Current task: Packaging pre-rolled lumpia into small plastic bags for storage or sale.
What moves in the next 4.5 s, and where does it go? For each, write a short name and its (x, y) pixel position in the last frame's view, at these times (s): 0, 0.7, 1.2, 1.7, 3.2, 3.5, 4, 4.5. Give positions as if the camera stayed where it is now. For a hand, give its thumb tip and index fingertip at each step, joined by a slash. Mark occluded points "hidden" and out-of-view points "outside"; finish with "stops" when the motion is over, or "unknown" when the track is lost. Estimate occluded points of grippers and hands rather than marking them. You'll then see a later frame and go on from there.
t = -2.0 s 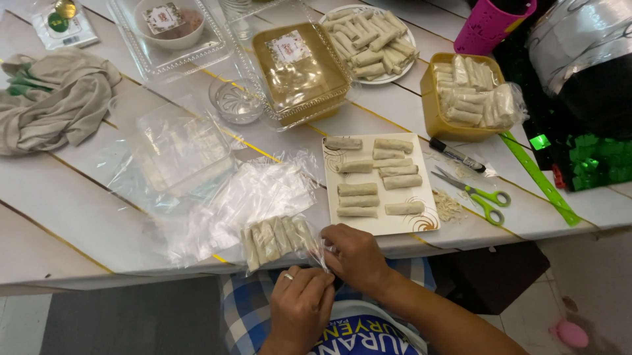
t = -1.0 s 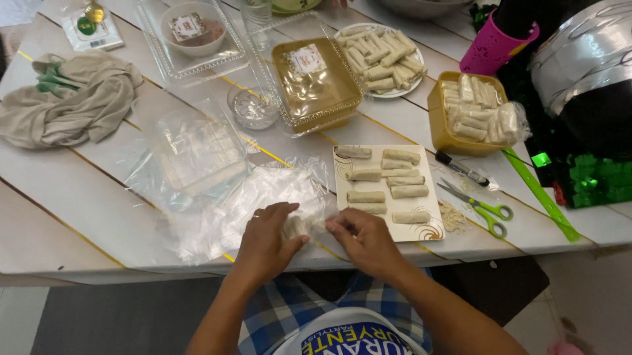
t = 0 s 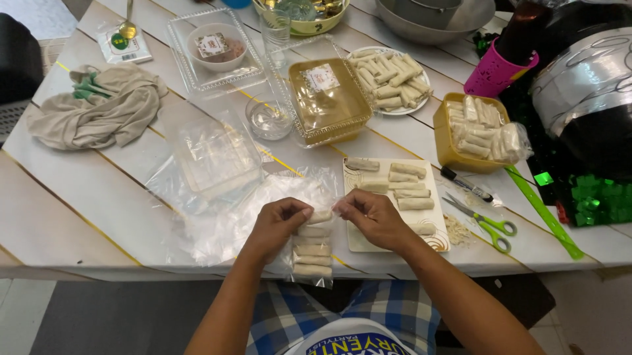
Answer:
left hand: (313, 212)/(313, 209) (302, 206)/(305, 207) (312, 219)/(311, 214) (304, 206)/(305, 206) (298, 200)/(299, 203) stops
right hand: (338, 204)/(337, 213) (337, 202)/(338, 210) (333, 192)/(332, 198) (332, 218)/(332, 215) (326, 217)/(327, 216) (329, 230)/(327, 218) (325, 227)/(324, 225) (332, 218)/(333, 217)

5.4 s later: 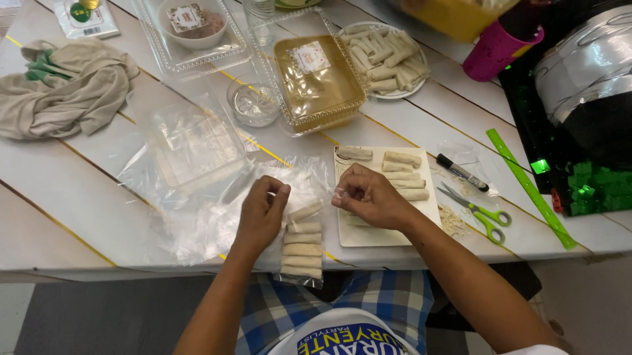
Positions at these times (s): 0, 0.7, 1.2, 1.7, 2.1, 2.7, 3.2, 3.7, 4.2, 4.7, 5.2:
left hand: (288, 187)/(285, 192) (308, 203)/(303, 193) (303, 199)/(303, 198) (298, 196)/(301, 199) (317, 226)/(310, 198) (311, 221)/(310, 196) (310, 219)/(307, 196) (307, 222)/(308, 196) (306, 228)/(310, 200) (304, 227)/(307, 198) (308, 225)/(304, 197)
right hand: (334, 201)/(338, 198) (328, 196)/(327, 197) (326, 216)/(328, 209) (323, 208)/(324, 209) (328, 200)/(326, 203) (321, 224)/(329, 216) (318, 221)/(330, 212) (326, 211)/(321, 182) (323, 218)/(314, 207) (323, 217)/(316, 213) (321, 214)/(310, 211)

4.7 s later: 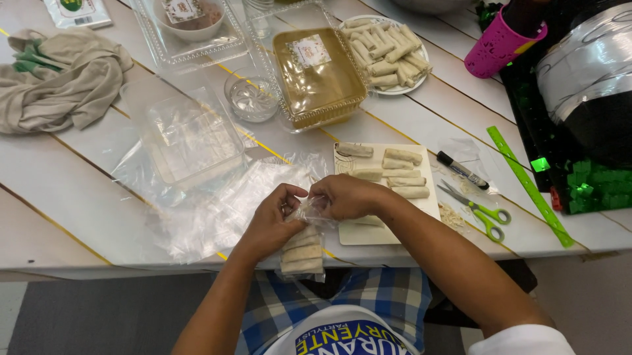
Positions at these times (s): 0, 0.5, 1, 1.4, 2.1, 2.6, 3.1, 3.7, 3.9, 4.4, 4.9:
left hand: (304, 226)/(306, 197) (308, 224)/(304, 196) (305, 226)/(306, 196) (303, 227)/(306, 198) (302, 227)/(306, 200) (302, 227)/(305, 200) (301, 228)/(306, 199) (304, 225)/(305, 200) (306, 224)/(304, 201) (309, 223)/(305, 201) (315, 218)/(308, 201)
right hand: (323, 215)/(316, 211) (321, 212)/(310, 210) (320, 210)/(308, 209) (317, 213)/(310, 211) (317, 214)/(315, 215) (319, 213)/(321, 214) (324, 211)/(326, 212) (359, 183)/(357, 182) (354, 188)/(348, 180) (329, 216)/(326, 210) (325, 213)/(325, 216)

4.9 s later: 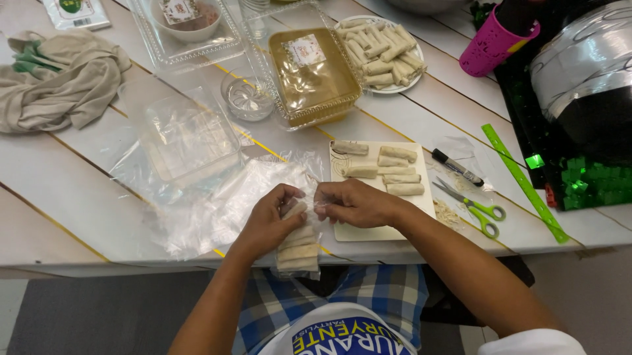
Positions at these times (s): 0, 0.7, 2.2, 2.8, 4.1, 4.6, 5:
small clear plastic bag of lumpia: (298, 239) (298, 238) (300, 237) (300, 236) (310, 209) (302, 212) (299, 215)
left hand: (310, 214)/(304, 198) (304, 213)/(306, 191) (302, 216)/(303, 191) (298, 216)/(296, 189) (316, 227)/(309, 187) (303, 223)/(302, 190) (300, 224)/(301, 193)
right hand: (320, 209)/(320, 212) (330, 217)/(334, 211) (360, 179)/(369, 172) (331, 204)/(320, 185) (323, 187)/(325, 191) (329, 213)/(339, 199) (324, 216)/(334, 205)

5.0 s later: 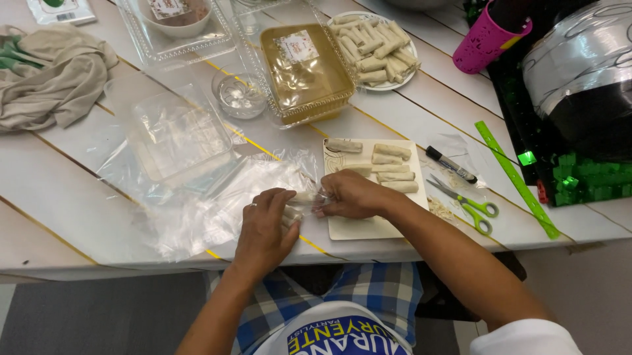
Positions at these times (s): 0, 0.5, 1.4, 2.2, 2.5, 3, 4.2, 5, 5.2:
small clear plastic bag of lumpia: (293, 215) (292, 216) (289, 215) (283, 218) (282, 219) (276, 229) (274, 238) stops
left hand: (295, 224)/(295, 192) (293, 225)/(291, 194) (291, 227)/(289, 196) (289, 238)/(271, 194) (287, 240)/(267, 195) (283, 271)/(258, 211) (269, 242)/(251, 205) (261, 207)/(266, 202) (264, 209)/(263, 204)
right hand: (318, 216)/(329, 204) (319, 215)/(332, 204) (384, 182)/(391, 178) (333, 186)/(334, 176) (325, 194)/(328, 191) (311, 193)/(319, 200) (287, 191)/(285, 202) (292, 213)/(295, 208) (293, 212)/(294, 205)

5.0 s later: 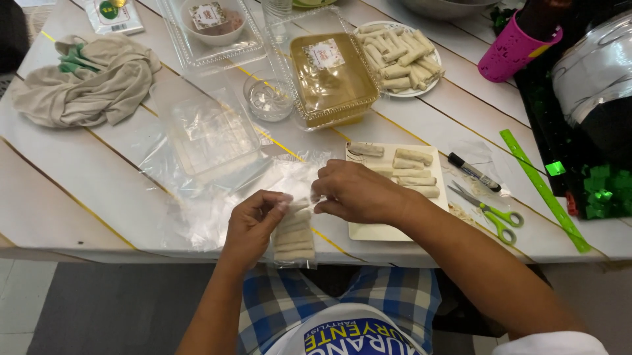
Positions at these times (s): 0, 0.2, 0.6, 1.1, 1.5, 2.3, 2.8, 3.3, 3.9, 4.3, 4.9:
small clear plastic bag of lumpia: (293, 232) (293, 234) (292, 236) (291, 241) (293, 234) (305, 214) (310, 228) (316, 240) (319, 241) (327, 244) (324, 253)
left hand: (287, 201)/(291, 197) (289, 205)/(288, 200) (283, 206)/(281, 202) (282, 205)/(283, 204) (291, 204)/(288, 193) (299, 211)/(303, 194) (288, 215)/(299, 192) (291, 210)/(306, 196) (283, 238)/(310, 211) (282, 240)/(310, 219) (263, 251)/(316, 228)
right hand: (316, 209)/(318, 204) (316, 208)/(317, 202) (310, 211)/(316, 206) (307, 203)/(311, 203) (293, 195)/(303, 192) (296, 166)/(304, 159) (327, 175)/(325, 151) (313, 208)/(319, 202) (333, 195)/(332, 214) (337, 197)/(336, 197) (357, 179)/(346, 187)

